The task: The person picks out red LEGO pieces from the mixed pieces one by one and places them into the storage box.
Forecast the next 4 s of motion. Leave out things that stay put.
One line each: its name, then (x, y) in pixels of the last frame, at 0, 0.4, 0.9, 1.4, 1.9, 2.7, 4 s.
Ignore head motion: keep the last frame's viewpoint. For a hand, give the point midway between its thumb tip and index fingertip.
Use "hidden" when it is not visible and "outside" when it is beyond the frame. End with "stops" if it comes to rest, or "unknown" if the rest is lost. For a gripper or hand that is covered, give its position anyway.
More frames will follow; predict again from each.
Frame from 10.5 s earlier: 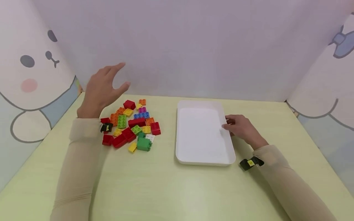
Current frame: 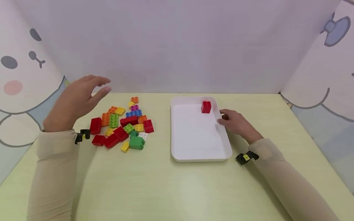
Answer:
long red rectangular brick: (96, 126) (96, 126) (96, 126) (95, 125) (91, 121) (92, 98) (135, 82)
left hand: (115, 87) (107, 97) (103, 114) (105, 124) (101, 123) (100, 101) (141, 88)

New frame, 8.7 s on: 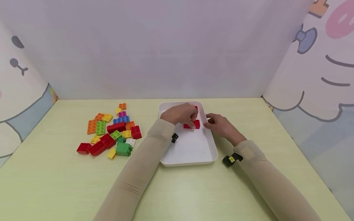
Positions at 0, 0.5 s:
left hand: (195, 124) (197, 109)

